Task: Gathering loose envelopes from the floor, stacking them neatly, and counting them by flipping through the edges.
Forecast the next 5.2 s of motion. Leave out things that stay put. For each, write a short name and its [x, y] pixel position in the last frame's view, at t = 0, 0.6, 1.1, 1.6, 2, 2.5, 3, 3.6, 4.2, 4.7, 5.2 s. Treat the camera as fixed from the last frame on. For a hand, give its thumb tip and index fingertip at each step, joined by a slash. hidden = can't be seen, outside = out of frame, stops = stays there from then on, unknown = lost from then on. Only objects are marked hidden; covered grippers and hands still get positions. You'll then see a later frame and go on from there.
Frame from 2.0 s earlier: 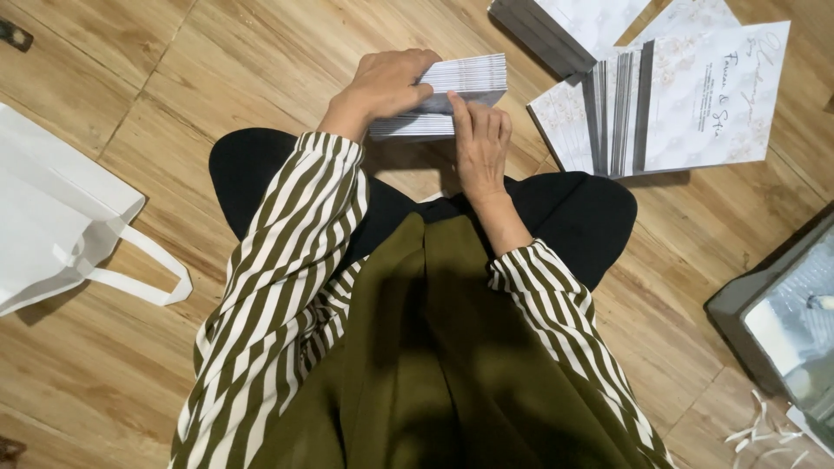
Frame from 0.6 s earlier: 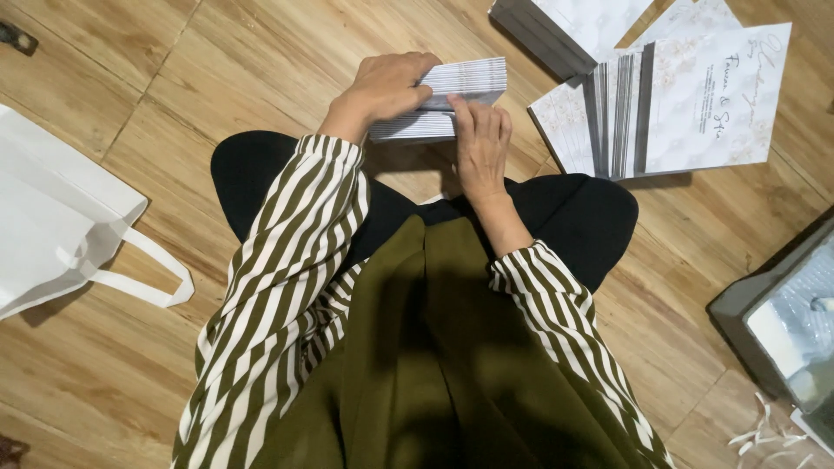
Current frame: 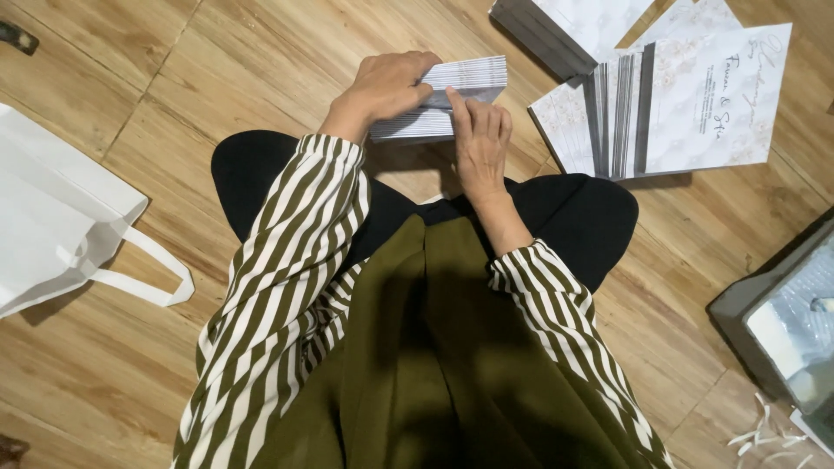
left hand: [424, 88]/[432, 64] [423, 87]/[432, 63] [421, 85]/[431, 66] [421, 81]/[432, 64] [423, 81]/[433, 64] [420, 82]/[431, 63] [420, 78]/[432, 63] [420, 79]/[430, 60] [419, 77]/[430, 59] stops

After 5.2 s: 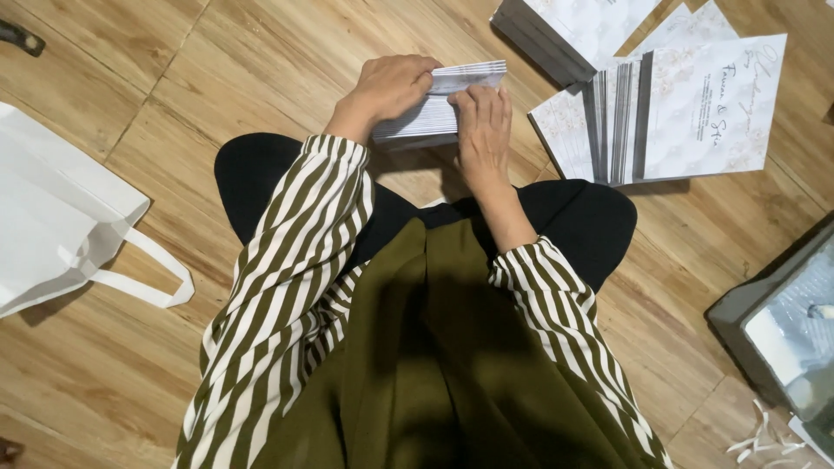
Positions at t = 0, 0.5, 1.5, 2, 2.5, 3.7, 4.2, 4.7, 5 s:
stack of white envelopes: [438, 106] [439, 105] [437, 109] [440, 107] [452, 159] [471, 141] [458, 116] [452, 131] [451, 128]
stack of white envelopes: [589, 21] [589, 21] [589, 21] [589, 21] [603, 5] [483, 65] [462, 66] [473, 62] [469, 64]
left hand: [423, 74]/[433, 67] [421, 73]/[431, 66] [426, 76]/[427, 88] [441, 159]/[445, 72] [423, 170]/[447, 138] [449, 159]/[460, 121] [447, 142]/[453, 90] [456, 85]/[435, 80] [447, 68]/[446, 54]
right hand: [458, 116]/[454, 97] [458, 111]/[457, 97] [468, 118]/[461, 82] [456, 116]/[458, 70] [599, 5]/outside [508, 70]/[505, 45] [439, 143]/[462, 79] [463, 152]/[467, 105] [469, 144]/[469, 109]

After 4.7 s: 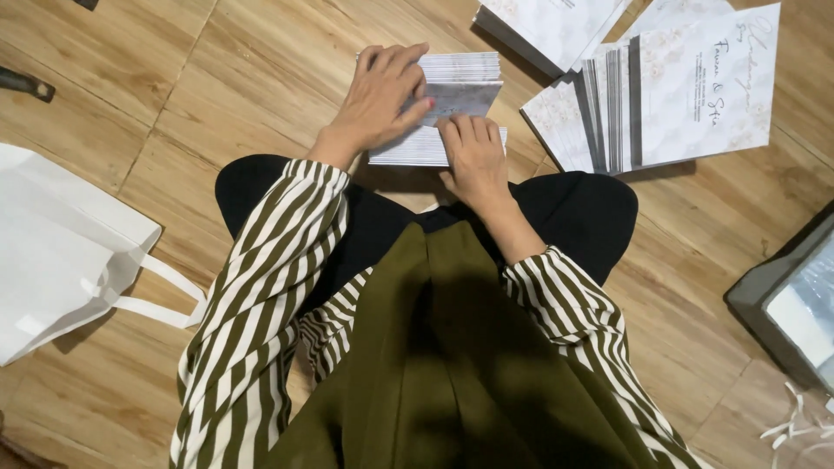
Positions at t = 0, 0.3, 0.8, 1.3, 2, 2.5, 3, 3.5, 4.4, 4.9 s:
left hand: [428, 102]/[408, 98] [418, 85]/[416, 72] [408, 81]/[416, 63] [399, 86]/[418, 69] stops
right hand: [446, 166]/[442, 120] [451, 157]/[444, 124] [448, 159]/[439, 116] [448, 159]/[444, 94] [447, 156]/[443, 89] [446, 150]/[445, 107] [448, 154]/[441, 107] [445, 152]/[440, 102] [444, 154]/[443, 86] [444, 150]/[444, 79]

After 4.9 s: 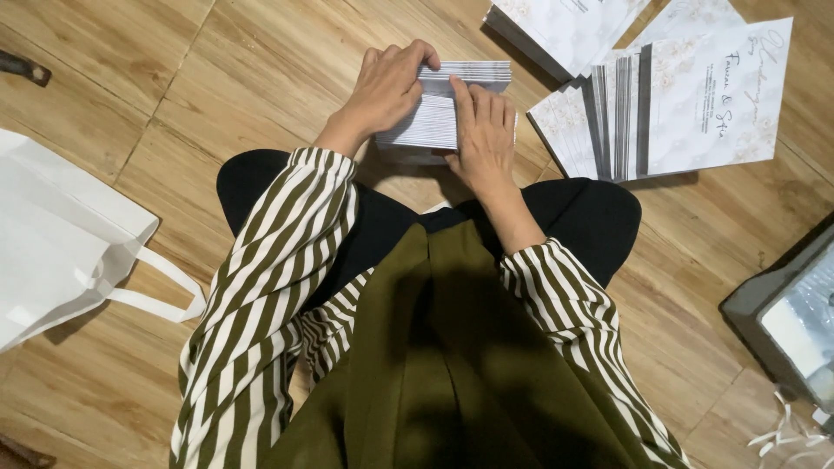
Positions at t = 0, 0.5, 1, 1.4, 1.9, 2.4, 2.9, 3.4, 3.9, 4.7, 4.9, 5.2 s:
stack of white envelopes: [442, 85] [441, 85] [439, 86] [439, 87] [441, 86] [440, 87] [439, 90] [438, 94] [436, 94] [438, 92] [441, 96] [447, 119]
left hand: [406, 84]/[429, 67] [407, 84]/[428, 68] [408, 83]/[427, 68] [408, 85]/[428, 68] [407, 85]/[429, 66] [408, 83]/[428, 67] [409, 83]/[427, 72] [417, 71]/[423, 68] [411, 62]/[418, 64] [410, 59]/[417, 61] [450, 120]/[442, 83] [425, 159]/[439, 99]
right hand: [452, 149]/[456, 76] [452, 151]/[454, 77] [454, 151]/[452, 84] [452, 149]/[454, 78] [451, 145]/[457, 72] [449, 152]/[452, 86] [454, 148]/[455, 77] [453, 151]/[453, 71] [450, 153]/[450, 82] [450, 149]/[453, 79] [451, 149]/[454, 75] [489, 122]/[490, 32]

